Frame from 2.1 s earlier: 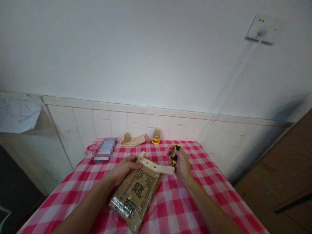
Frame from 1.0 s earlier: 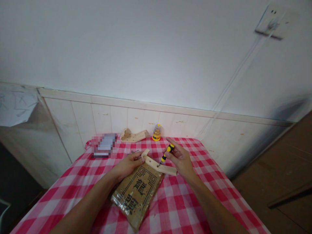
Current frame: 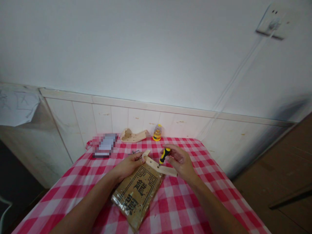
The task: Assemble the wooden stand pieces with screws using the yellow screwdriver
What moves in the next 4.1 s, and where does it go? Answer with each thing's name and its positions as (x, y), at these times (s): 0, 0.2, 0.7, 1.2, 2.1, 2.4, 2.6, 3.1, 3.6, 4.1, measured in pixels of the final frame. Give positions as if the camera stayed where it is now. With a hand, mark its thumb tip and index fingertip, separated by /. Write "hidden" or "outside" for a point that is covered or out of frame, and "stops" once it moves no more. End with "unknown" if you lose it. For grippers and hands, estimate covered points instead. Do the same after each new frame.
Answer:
yellow and black screwdriver: (164, 156) (163, 156) (164, 156) (172, 150) (175, 156) (175, 156) (175, 156) (176, 156) (176, 156) (183, 151)
plastic-wrapped board with Chinese characters: (138, 190) (139, 190) (139, 190) (139, 189) (141, 179) (141, 178) (142, 178) (142, 178) (143, 177) (142, 181)
curved wooden stand leg: (158, 167) (158, 167) (158, 167) (158, 165) (154, 152) (155, 151) (155, 152) (155, 151) (155, 150) (156, 154)
left hand: (149, 158)/(152, 158) (149, 158)/(151, 158) (150, 159)/(151, 160) (148, 158)/(150, 157) (145, 153)/(144, 148) (145, 154)/(143, 147) (145, 153)/(143, 147) (145, 149)/(144, 145) (145, 149)/(145, 147) (146, 153)/(146, 151)
right hand: (164, 156)/(163, 147) (164, 156)/(163, 146) (163, 157)/(164, 148) (172, 146)/(176, 140) (164, 153)/(164, 147) (164, 153)/(164, 148) (164, 153)/(165, 148) (164, 154)/(165, 147) (165, 153)/(165, 148) (181, 142)/(180, 137)

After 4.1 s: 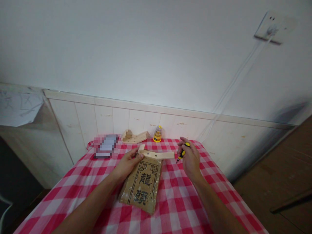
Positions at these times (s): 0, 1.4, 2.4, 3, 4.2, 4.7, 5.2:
yellow and black screwdriver: (183, 153) (166, 158) (164, 160) (177, 148) (177, 156) stops
plastic-wrapped board with Chinese characters: (142, 182) (142, 202) (141, 202) (141, 197) (144, 177) stops
curved wooden stand leg: (156, 155) (166, 181) (166, 181) (164, 173) (156, 152) stops
left hand: (146, 154)/(147, 152) (155, 170)/(158, 169) (154, 170)/(158, 168) (152, 165)/(155, 161) (145, 150)/(144, 144) stops
right hand: (181, 144)/(181, 138) (166, 154)/(165, 144) (165, 161)/(164, 151) (180, 144)/(181, 138) (165, 154)/(168, 150) stops

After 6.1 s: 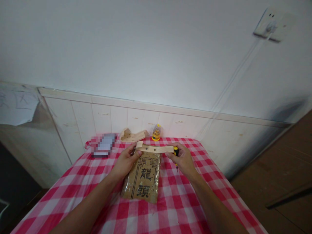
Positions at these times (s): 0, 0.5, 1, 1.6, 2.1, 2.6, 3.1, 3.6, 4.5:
yellow and black screwdriver: (176, 153) (178, 156) (169, 157) (186, 147) (181, 140) (176, 145) (174, 158) (172, 158) (173, 152)
plastic-wrapped board with Chinese characters: (143, 175) (143, 180) (151, 164) (162, 173) (165, 180) (162, 184) (160, 177) stops
curved wooden stand leg: (155, 150) (157, 153) (148, 139) (154, 148) (151, 155) (147, 162) stops
left hand: (145, 150)/(144, 144) (145, 151)/(145, 148) (140, 148)/(134, 137) (150, 165)/(148, 148) (152, 173)/(149, 166) (139, 191)/(145, 176) (129, 147)/(130, 146) (141, 151)/(141, 153) (143, 153)/(144, 157)
right hand: (164, 152)/(167, 148) (173, 145)/(170, 145) (159, 155)/(159, 151) (181, 147)/(180, 140) (172, 138)/(174, 135) (173, 139)/(172, 137) (169, 150)/(167, 150) (168, 150)/(168, 149) (172, 154)/(170, 152)

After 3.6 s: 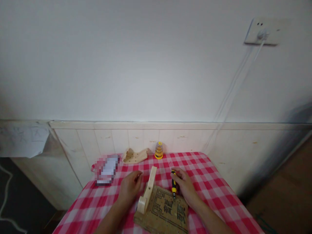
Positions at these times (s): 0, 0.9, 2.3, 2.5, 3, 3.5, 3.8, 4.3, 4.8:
yellow and black screwdriver: (174, 184) (175, 175) (176, 177) stops
plastic-wrapped board with Chinese characters: (162, 210) (162, 210) (162, 210) (162, 210) (162, 210) (165, 217) (163, 225) (160, 232) (160, 232)
curved wooden stand leg: (149, 189) (149, 189) (149, 189) (149, 189) (149, 189) (148, 187) (151, 190) (152, 195) (153, 193)
curved wooden stand leg: (136, 159) (136, 159) (139, 156) (142, 156) (165, 155) (167, 185) (157, 201) stops
left hand: (143, 174)/(144, 175) (145, 177)/(147, 180) (146, 178)/(146, 184) (145, 177)/(146, 184) (141, 165)/(145, 173) (147, 212)/(144, 193) (146, 210)/(147, 201) (140, 222)/(138, 193) (143, 214)/(140, 195)
right hand: (171, 172)/(171, 169) (175, 175)/(174, 172) (149, 151)/(151, 150) (156, 150)/(157, 153) (179, 156)/(181, 162) (178, 167)/(181, 173) (167, 178)/(173, 184) (165, 180)/(169, 188) (162, 202)/(162, 183)

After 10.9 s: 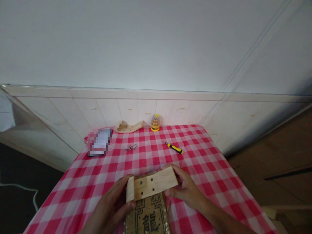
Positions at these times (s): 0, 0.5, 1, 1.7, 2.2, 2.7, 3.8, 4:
curved wooden stand leg: (153, 189) (154, 190) (153, 188) (154, 189) (155, 194) (157, 199) (154, 192) (154, 192)
left hand: (132, 198)/(134, 176) (132, 198)/(134, 177) (133, 197)/(134, 175) (133, 197)/(128, 183) unknown
right hand: (166, 194)/(163, 173) (165, 195)/(163, 174) (164, 194)/(163, 174) (165, 177)/(168, 172) unknown

